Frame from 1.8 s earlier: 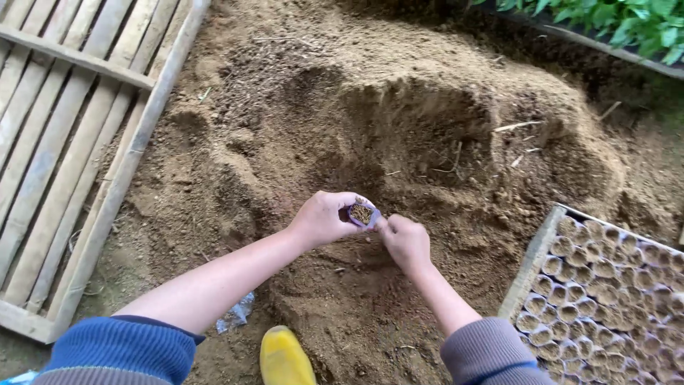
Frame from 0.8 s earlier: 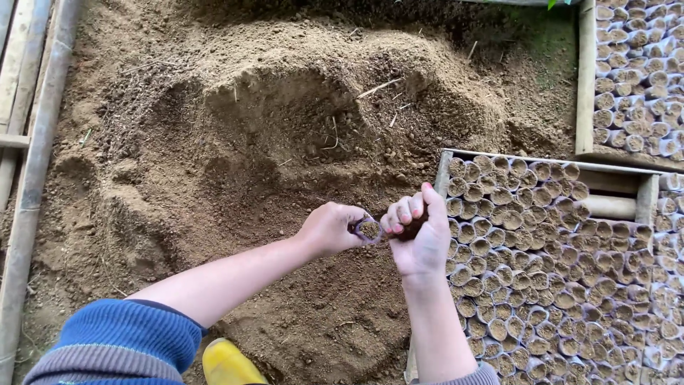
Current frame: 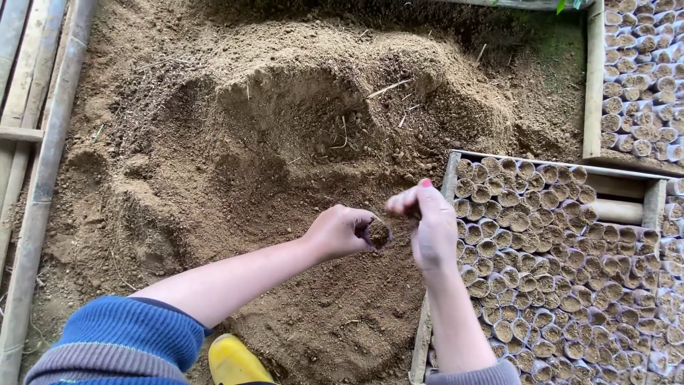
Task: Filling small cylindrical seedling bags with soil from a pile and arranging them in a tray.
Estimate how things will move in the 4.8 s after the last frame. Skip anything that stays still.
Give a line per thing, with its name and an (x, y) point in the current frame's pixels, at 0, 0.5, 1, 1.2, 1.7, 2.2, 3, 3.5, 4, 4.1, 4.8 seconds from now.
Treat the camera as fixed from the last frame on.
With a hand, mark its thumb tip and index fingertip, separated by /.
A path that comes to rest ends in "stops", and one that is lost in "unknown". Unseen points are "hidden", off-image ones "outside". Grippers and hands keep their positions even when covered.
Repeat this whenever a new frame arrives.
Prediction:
small plastic seedling bag: (377, 232) (369, 223) (373, 227) (374, 226) (366, 220) (337, 208) (305, 201) (325, 216) (347, 227) stops
left hand: (375, 246)/(363, 237) (372, 232)/(366, 222) (368, 242)/(376, 216) (371, 242)/(379, 216) (375, 235)/(380, 210) (349, 224)/(350, 201) (317, 217)/(316, 198) (332, 226)/(334, 203) (350, 241)/(350, 221) (351, 241)/(352, 220) (347, 235)/(348, 223)
right hand: (429, 180)/(406, 204) (372, 225)/(384, 212) (381, 234)/(377, 214) (383, 224)/(381, 209) (386, 211)/(387, 200) (365, 235)/(364, 227) (373, 183)/(381, 169) (362, 216)/(375, 228) (385, 166)/(375, 210) (397, 164)/(385, 207) (349, 215)/(365, 193)

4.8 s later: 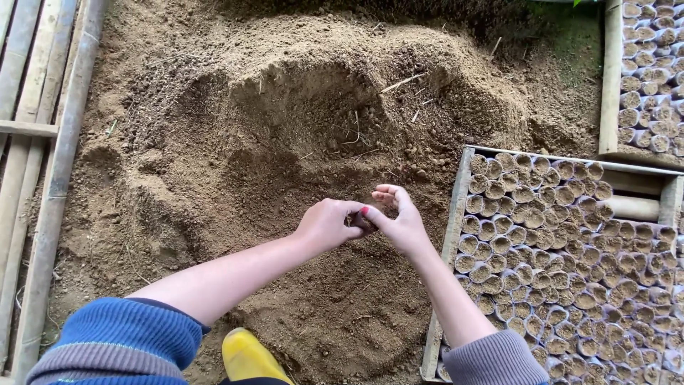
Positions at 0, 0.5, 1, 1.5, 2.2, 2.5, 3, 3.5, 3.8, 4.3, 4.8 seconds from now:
small plastic seedling bag: (363, 221) (372, 225) (394, 224) (439, 245) (568, 263) (638, 221) (590, 212) (619, 215) stops
small plastic seedling bag: hidden hidden hidden hidden hidden hidden hidden hidden hidden (425, 250) (437, 218)
bunch of empty plastic bags: hidden hidden hidden (275, 218) (391, 308) hidden hidden hidden hidden (401, 249) (415, 218)
left hand: (361, 231)/(362, 219) (368, 237)/(372, 224) (389, 239)/(381, 227) (311, 243)/(313, 239) (428, 275)/(412, 256) (411, 280)/(399, 264) unknown
right hand: (363, 211)/(379, 189) (367, 214)/(384, 190) (387, 224)/(390, 208) (428, 254)/(430, 236) (556, 261)/(566, 260) (627, 224)/(630, 221) (580, 217)/(581, 210) (572, 234)/(565, 228) (486, 259)/(481, 260) (417, 260)/(421, 249) (455, 217)/(446, 222)

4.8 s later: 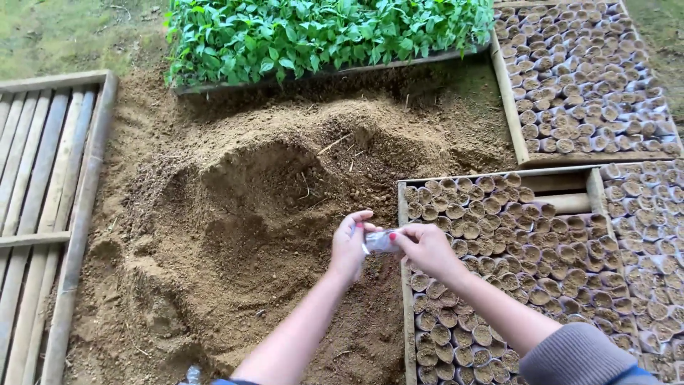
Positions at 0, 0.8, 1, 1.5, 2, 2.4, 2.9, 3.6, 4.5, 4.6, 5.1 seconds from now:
small plastic seedling bag: (383, 242) (354, 256) (347, 258) (339, 276) (339, 274) (339, 272) (332, 263) (328, 259) (316, 258) (306, 265) (252, 307)
bunch of empty plastic bags: (367, 246) (310, 267) (306, 268) hidden hidden hidden (308, 251) (303, 246) (298, 258) (288, 266) (235, 308)
left hand: (358, 224)/(368, 213) (315, 253)/(332, 250) (309, 257)/(318, 265) (337, 272)/(339, 278) (336, 270)/(335, 273) (335, 256)/(334, 264) (336, 252)/(329, 259) (324, 257)/(320, 252) (304, 260)/(315, 259) (295, 268)/(303, 266) (244, 316)/(255, 300)
right hand: (394, 238)/(388, 243) (363, 257)/(357, 250) (357, 265)/(354, 246) (348, 278)/(344, 253) (344, 279)/(342, 256) (351, 264)/(348, 256) (332, 270)/(337, 263) (334, 266)/(334, 268) (325, 264)/(324, 264) (323, 266)/(324, 271) (276, 241)/(273, 229)

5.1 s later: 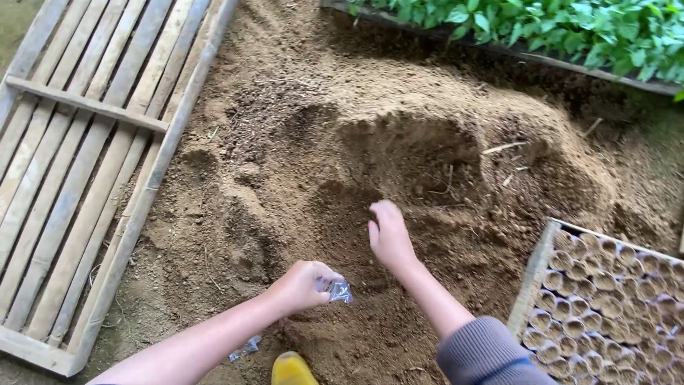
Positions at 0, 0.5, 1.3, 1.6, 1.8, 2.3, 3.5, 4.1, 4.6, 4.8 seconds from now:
small plastic seedling bag: (340, 291) (338, 271) (427, 278) (443, 284) (449, 284) (450, 283) (457, 275) (456, 282) (447, 280) (449, 280)
bunch of empty plastic bags: (322, 283) (323, 267) hidden hidden hidden hidden (443, 274) (439, 278) (429, 275) (429, 272)
left hand: (330, 297)/(344, 283) (326, 280)/(343, 266) (423, 286)/(425, 279) (439, 299)/(431, 296) (446, 300)/(436, 300) (448, 298)/(442, 293) (456, 290)/(461, 278) (447, 296)/(464, 269) (444, 290)/(452, 277) (441, 289)/(451, 285)
right hand: (372, 222)/(373, 208) (373, 259)/(380, 257) (488, 245)/(479, 268) (507, 256)/(496, 281) (513, 261)/(500, 284) (511, 264)/(493, 283) (454, 280)/(457, 266) (464, 288)/(462, 271) (452, 282)/(457, 272) (456, 276)/(459, 269)

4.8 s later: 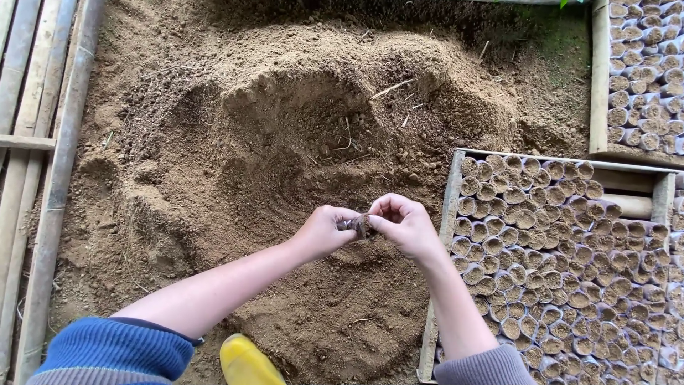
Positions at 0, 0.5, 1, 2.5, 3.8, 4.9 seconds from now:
small plastic seedling bag: (363, 227) (357, 226) (365, 235) (370, 230) (372, 237) (597, 209)
left hand: (359, 238)/(368, 232) (363, 240)/(365, 214) (359, 248)/(365, 229) (371, 246)/(377, 223) (371, 250)/(379, 225) (412, 240)/(417, 236)
right hand: (367, 221)/(370, 214) (356, 248)/(369, 238) (416, 179)/(416, 219) (375, 235)/(390, 218) (369, 223)/(382, 199) (587, 211)/(595, 217)

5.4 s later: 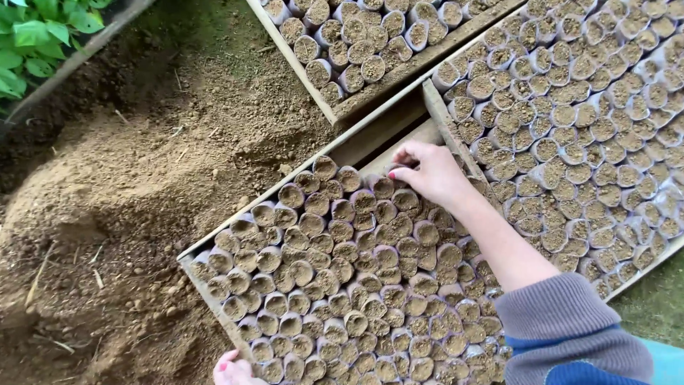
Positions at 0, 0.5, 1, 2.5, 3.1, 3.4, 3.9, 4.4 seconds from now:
left hand: (230, 357)/(236, 348) (212, 373)/(228, 361) (219, 362)/(234, 350) outside outside outside outside outside
right hand: (391, 174)/(394, 171) (403, 167)/(398, 173) (430, 175)/(406, 170) outside outside outside outside outside

